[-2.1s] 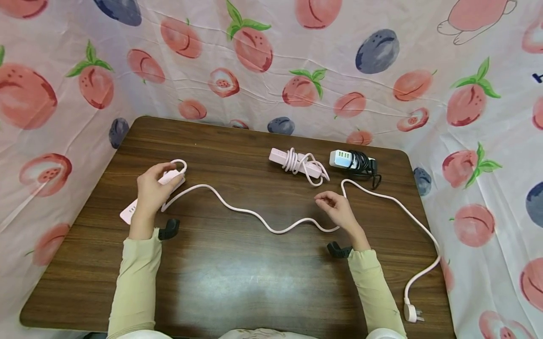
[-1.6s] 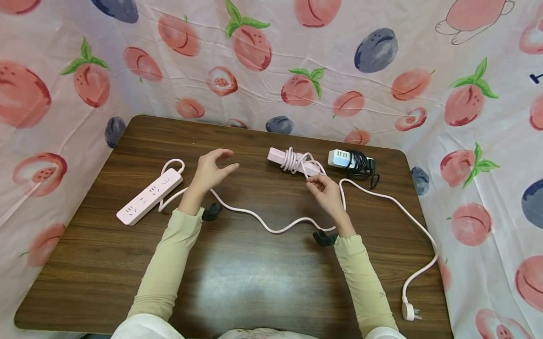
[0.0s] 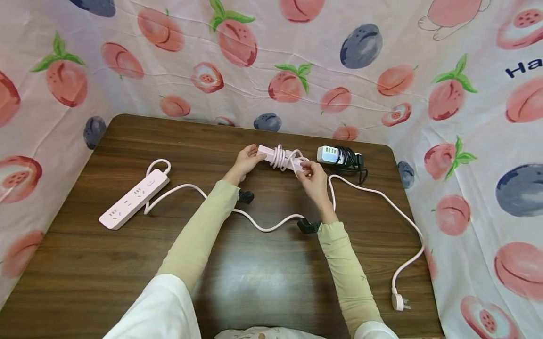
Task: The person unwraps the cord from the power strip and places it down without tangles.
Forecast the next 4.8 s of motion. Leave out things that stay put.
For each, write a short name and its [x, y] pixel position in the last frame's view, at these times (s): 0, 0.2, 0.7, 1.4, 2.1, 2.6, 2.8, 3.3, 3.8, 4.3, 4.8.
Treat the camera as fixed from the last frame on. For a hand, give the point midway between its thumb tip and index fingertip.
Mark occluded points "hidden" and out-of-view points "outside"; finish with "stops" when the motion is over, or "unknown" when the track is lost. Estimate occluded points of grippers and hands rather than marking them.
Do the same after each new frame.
pink power strip with round plug: [283, 158] [282, 159] [282, 162] [283, 163] [280, 165] [278, 164] [276, 164] [271, 167] [268, 172] [272, 176] [275, 181]
left hand: [252, 150] [253, 149] [255, 156] [258, 164] [255, 164] [252, 163] [250, 163] [243, 168] [240, 174] [243, 178] [248, 182]
right hand: [290, 169] [291, 168] [289, 169] [286, 171] [295, 165] [297, 162] [297, 160] [292, 162] [281, 168] [282, 162] [275, 174]

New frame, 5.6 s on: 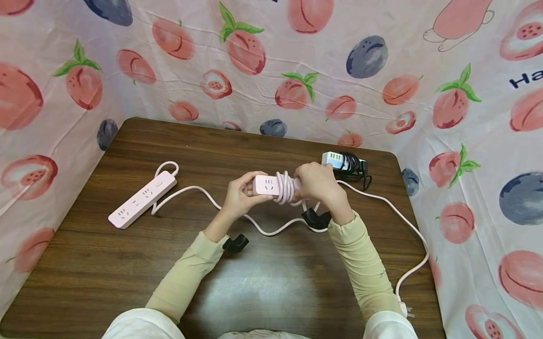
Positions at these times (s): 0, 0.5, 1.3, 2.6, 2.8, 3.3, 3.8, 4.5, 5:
pink power strip with round plug: [285, 186] [285, 186] [285, 189] [282, 190] [282, 190] [280, 183] [279, 182] [268, 171] [266, 165]
left hand: [260, 187] [260, 186] [259, 188] [257, 187] [257, 187] [253, 182] [251, 181] [237, 172] [232, 167]
right hand: [285, 191] [286, 190] [288, 193] [282, 192] [281, 193] [282, 183] [282, 182] [296, 165] [291, 179]

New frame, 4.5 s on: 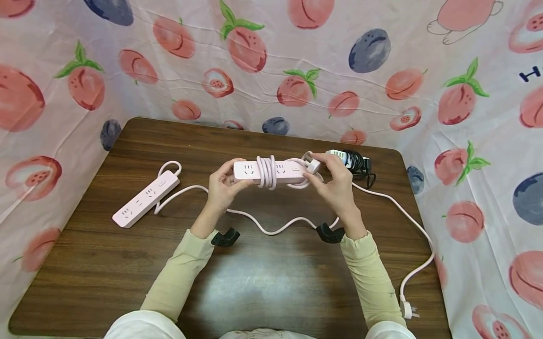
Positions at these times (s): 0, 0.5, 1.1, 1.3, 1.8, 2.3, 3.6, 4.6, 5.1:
pink power strip with round plug: [270, 170] [267, 165] [251, 159] [242, 161] [213, 148] [196, 141] [196, 145] [219, 150] [225, 151]
left hand: [239, 171] [233, 166] [217, 160] [207, 161] [179, 152] [158, 148] [160, 149] [183, 151] [188, 152]
right hand: [298, 165] [292, 179] [343, 165] [352, 167] [375, 174] [372, 193] [361, 216] [299, 191] [246, 182]

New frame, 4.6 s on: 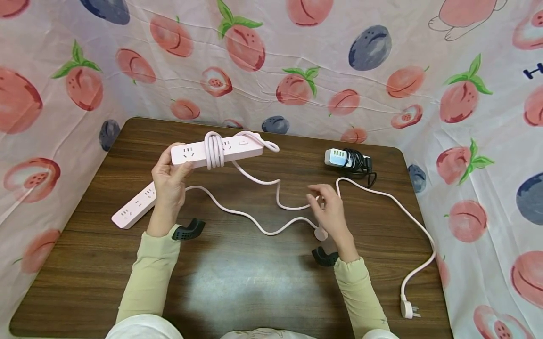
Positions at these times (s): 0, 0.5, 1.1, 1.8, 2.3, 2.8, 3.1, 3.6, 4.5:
pink power strip with round plug: [217, 151] [223, 152] [228, 158] [228, 160] [219, 153] [227, 162] [235, 172] [237, 174] [219, 161]
left hand: [181, 152] [186, 153] [190, 156] [192, 158] [181, 154] [188, 159] [198, 165] [201, 167] [181, 159]
right hand: [299, 191] [245, 183] [265, 172] [286, 167] [277, 186] [290, 162] [302, 154] [312, 157] [313, 195]

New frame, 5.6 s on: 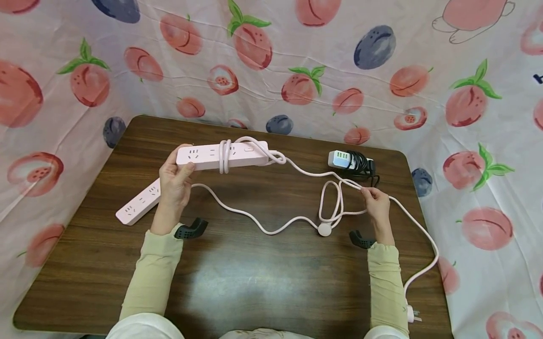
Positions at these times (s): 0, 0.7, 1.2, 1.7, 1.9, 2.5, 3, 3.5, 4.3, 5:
pink power strip with round plug: [223, 155] [236, 161] [244, 163] [244, 165] [245, 167] [248, 173] [248, 173] [238, 163] [236, 169] [236, 161]
left hand: [185, 154] [197, 158] [204, 159] [206, 160] [207, 162] [211, 166] [213, 167] [201, 161] [201, 165] [203, 160]
right hand: [351, 190] [345, 197] [325, 170] [280, 176] [279, 181] [293, 164] [303, 188] [294, 194] [342, 171] [351, 209]

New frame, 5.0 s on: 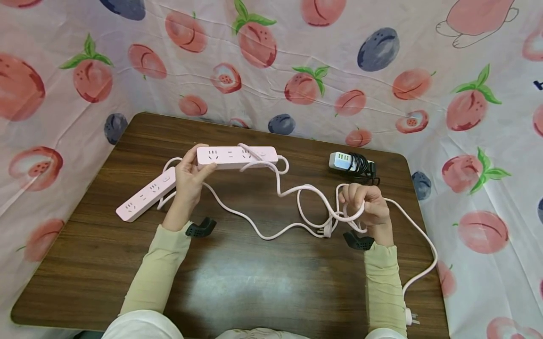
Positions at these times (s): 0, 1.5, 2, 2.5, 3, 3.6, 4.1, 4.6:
pink power strip with round plug: [238, 156] [198, 157] [162, 157] [139, 157] [144, 163] [160, 167] [165, 168] [165, 168]
pale pink power strip with loose cord: [150, 194] [150, 194] [150, 194] [150, 194] [150, 194] [156, 187] [161, 187] [161, 187]
left hand: [205, 155] [163, 155] [128, 159] [108, 161] [118, 167] [133, 175] [136, 179] [137, 180]
right hand: [350, 207] [380, 175] [394, 184] [372, 186] [342, 193] [334, 203] [325, 212] [317, 217]

